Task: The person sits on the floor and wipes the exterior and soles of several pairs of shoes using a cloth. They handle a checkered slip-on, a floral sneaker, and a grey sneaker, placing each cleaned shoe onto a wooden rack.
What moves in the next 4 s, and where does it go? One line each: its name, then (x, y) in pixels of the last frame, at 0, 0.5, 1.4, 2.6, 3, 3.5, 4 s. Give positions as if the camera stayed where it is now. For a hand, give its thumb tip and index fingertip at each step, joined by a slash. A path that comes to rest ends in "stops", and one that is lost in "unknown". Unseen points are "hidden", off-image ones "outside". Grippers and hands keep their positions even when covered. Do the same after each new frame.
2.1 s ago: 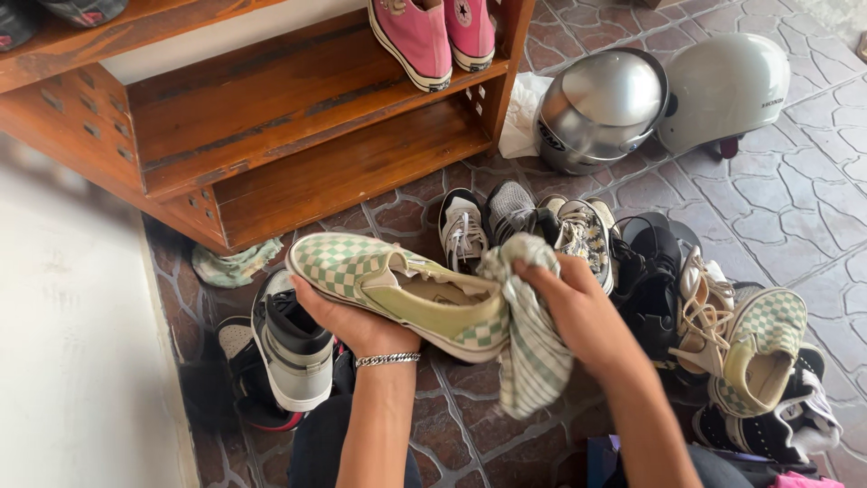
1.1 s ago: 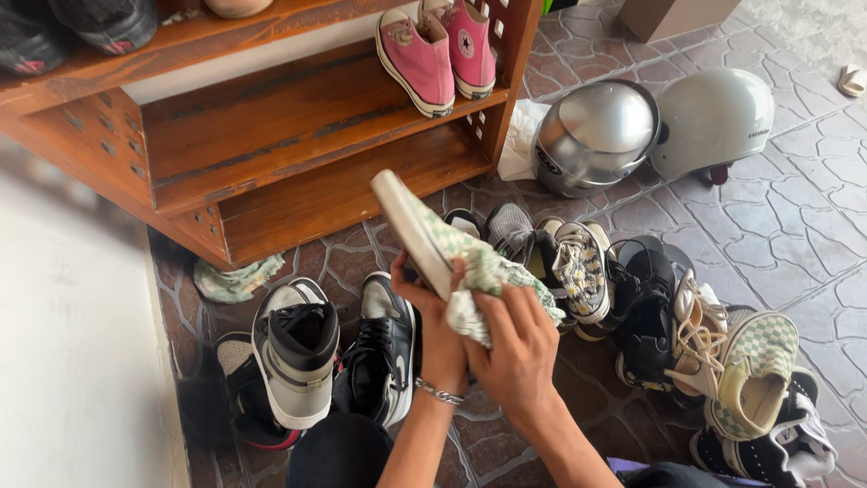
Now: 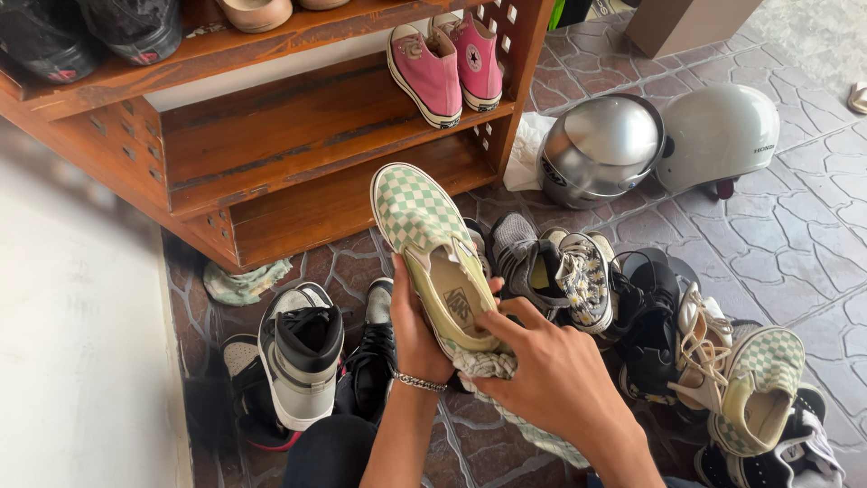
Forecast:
green checkered slip-on shoe: (436, 260) (419, 260) (393, 200) (366, 100) (367, 103) stops
green and white plaid cloth: (490, 369) (491, 375) (434, 309) (386, 177) (382, 174) (381, 167) (442, 195)
left hand: (390, 260)/(456, 241) (413, 280)/(444, 254) (391, 267)/(379, 244) (414, 210)/(397, 198) (403, 210)/(385, 199) (400, 212)/(381, 199) (437, 220)/(418, 206)
right hand: (475, 385)/(475, 310) (461, 363)/(476, 287) (425, 292)/(437, 251) (372, 140)/(391, 115) (372, 150)/(390, 100) (383, 173)/(386, 113) (433, 202)/(457, 142)

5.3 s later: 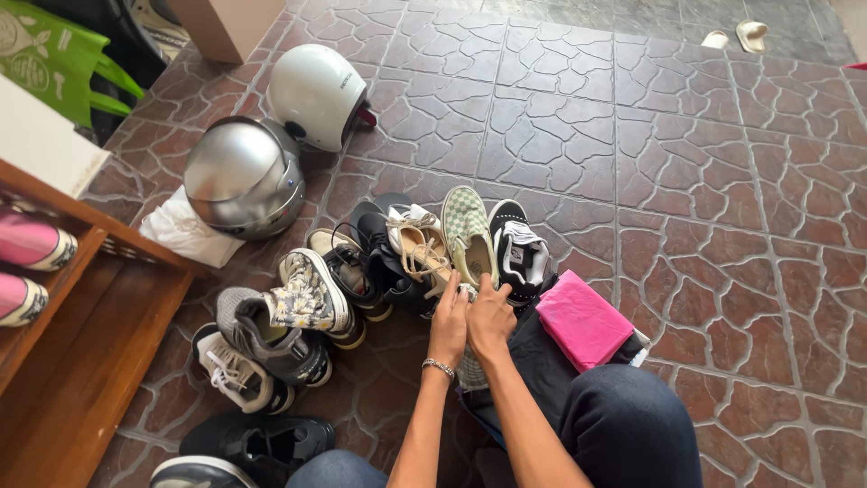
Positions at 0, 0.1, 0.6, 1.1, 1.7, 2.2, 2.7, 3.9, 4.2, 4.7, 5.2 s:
green checkered slip-on shoe: (469, 240) (468, 239) (474, 237) (355, 246) (127, 430) (136, 451) (193, 438) (204, 467) (211, 459) (176, 443) (227, 461)
green and white plaid cloth: (469, 359) (466, 358) (459, 296) (373, 332) outside (59, 399) (53, 429) (84, 437) (124, 365) (202, 323) (104, 451)
left hand: (461, 293)/(454, 273) (463, 292)/(455, 273) (456, 291)/(452, 271) (348, 301)/(345, 277) (85, 474)/(149, 403) outside/(135, 443) (125, 473)/(175, 434) outside/(191, 447) outside/(199, 447) (130, 477)/(151, 441) (195, 466)/(213, 458)
right hand: (467, 294)/(484, 283) (466, 292)/(481, 283) (460, 290)/(474, 279) (372, 323)/(376, 302) outside/(169, 453) (44, 362)/(39, 341) (47, 466)/(49, 419) (85, 457)/(76, 434) (96, 368)/(112, 360) (184, 257)/(197, 275) outside

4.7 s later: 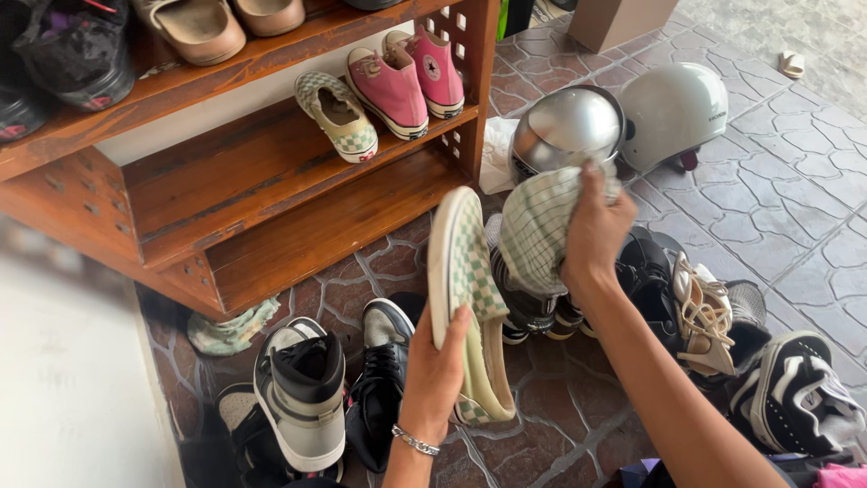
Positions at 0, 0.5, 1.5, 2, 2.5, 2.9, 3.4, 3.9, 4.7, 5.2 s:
green checkered slip-on shoe: (470, 305) (477, 347) (488, 348) (466, 343) (462, 333) (464, 329) (498, 365) (526, 336) (511, 340) (483, 341)
green and white plaid cloth: (545, 228) (462, 274) (497, 247) (463, 260) (490, 304) (518, 260) (445, 281) (461, 325) (489, 400) (563, 381)
left hand: (464, 306)/(457, 290) (475, 333)/(473, 337) (467, 314)/(470, 305) (423, 298)/(428, 307) (404, 293)/(416, 291) (401, 291)/(414, 287) (435, 313)/(445, 292) (383, 307)/(433, 274) (407, 297)/(428, 274) (381, 291)/(411, 271)
right hand: (591, 167)/(569, 188) (434, 335)/(443, 311) (496, 223)/(487, 227) (459, 256)/(446, 264) (472, 281)/(466, 296) (508, 238)/(513, 226) (451, 309)/(447, 270) (455, 385)/(440, 344) (491, 405)/(467, 396) (576, 381)/(514, 361)

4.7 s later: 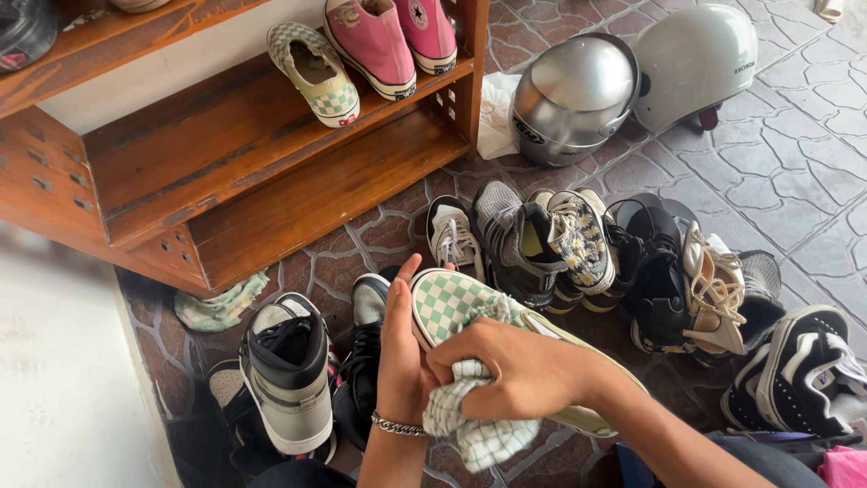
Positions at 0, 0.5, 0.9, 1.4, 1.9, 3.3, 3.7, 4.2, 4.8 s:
green checkered slip-on shoe: (508, 332) (476, 333) (518, 386) (461, 359) (435, 358) (442, 365) (438, 325) (473, 341) (475, 345)
green and white plaid cloth: (477, 404) (560, 393) (515, 238) (461, 303) (530, 357) (490, 354) (472, 309) (459, 292) (472, 245)
left hand: (395, 283)/(419, 258) (364, 278)/(400, 254) (409, 282)/(455, 299) (317, 296)/(375, 284) (291, 305)/(339, 291) (335, 288)/(385, 271) (406, 271)/(382, 255) (433, 297)/(463, 279) (445, 277)/(493, 287)
right hand: (478, 412)/(453, 398) (574, 395)/(504, 366) (531, 220)/(533, 185) (468, 296)/(457, 282) (522, 391)/(515, 334) (471, 382)/(445, 333) (457, 325)/(475, 276) (462, 311)/(464, 247) (462, 234)/(459, 222)

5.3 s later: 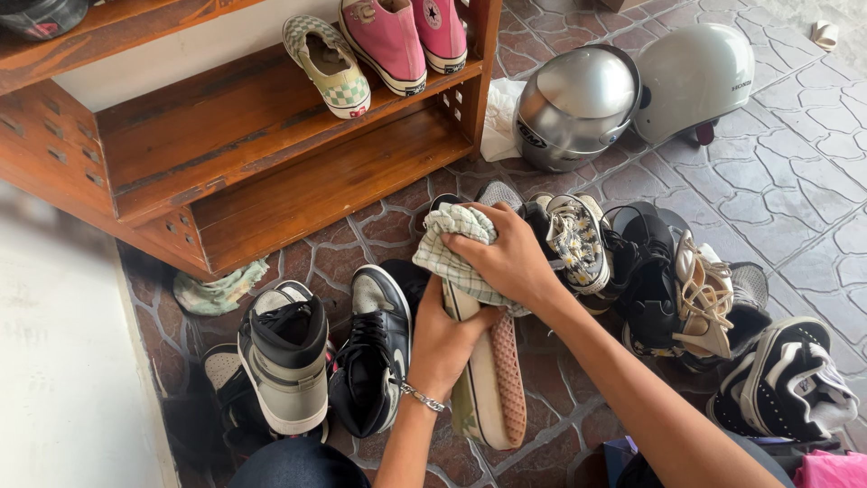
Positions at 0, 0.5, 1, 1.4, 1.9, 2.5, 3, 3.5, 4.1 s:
green checkered slip-on shoe: (485, 339) (477, 340) (469, 324) (473, 332) (482, 333) (473, 341) (463, 331) (452, 329) (404, 310)
green and white plaid cloth: (458, 247) (462, 245) (534, 208) (454, 234) (468, 243) (495, 241) (507, 248) (475, 271) (515, 377)
left hand: (501, 309)/(474, 261) (492, 299)/(470, 275) (450, 265)/(457, 255) (412, 264)/(444, 253) (438, 264)/(459, 255) (413, 256)/(468, 258) (400, 257)/(448, 250) (378, 259)/(436, 245) (315, 308)/(353, 271)
right hand: (447, 242)/(461, 209) (467, 222)/(467, 209) (546, 168)/(558, 138) (443, 238)/(452, 221) (472, 269)/(455, 245) (475, 232)/(479, 227) (488, 254)/(478, 229) (471, 282)/(476, 257) (514, 399)/(511, 374)

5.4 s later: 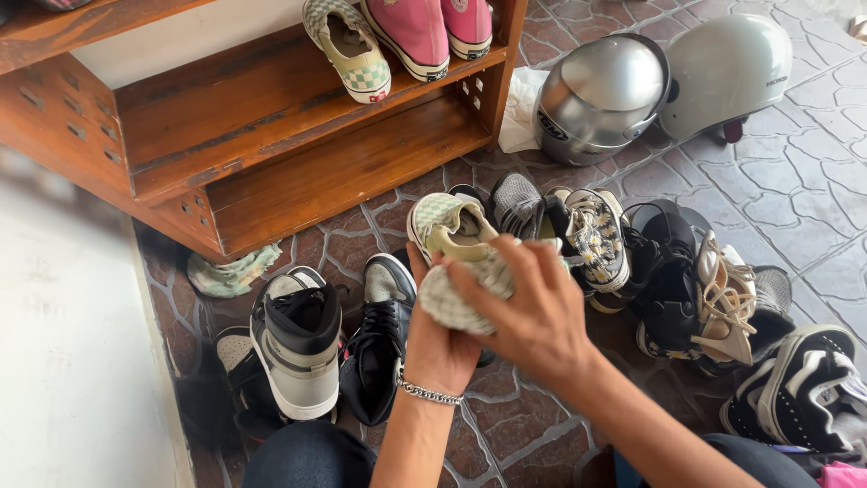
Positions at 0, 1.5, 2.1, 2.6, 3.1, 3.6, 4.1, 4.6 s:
green checkered slip-on shoe: (454, 241) (480, 228) (498, 266) (495, 254) (449, 243) (463, 235) (487, 234) (515, 247)
green and white plaid cloth: (467, 291) (561, 215) (509, 217) (600, 172) (492, 273) (457, 263) (476, 280) (540, 355)
left hand: (440, 271)/(421, 242) (458, 300)/(440, 226) (455, 314)/(432, 227) (442, 305)/(414, 225) (427, 295)/(370, 237) (447, 301)/(383, 231) (453, 308)/(392, 238) (467, 312)/(430, 253)
right hand: (463, 315)/(453, 270) (573, 187)/(553, 194) (507, 213)/(518, 182) (619, 141)/(612, 129) (486, 256)/(493, 233) (475, 294)/(471, 254) (493, 322)/(473, 313) (494, 321)/(481, 324)

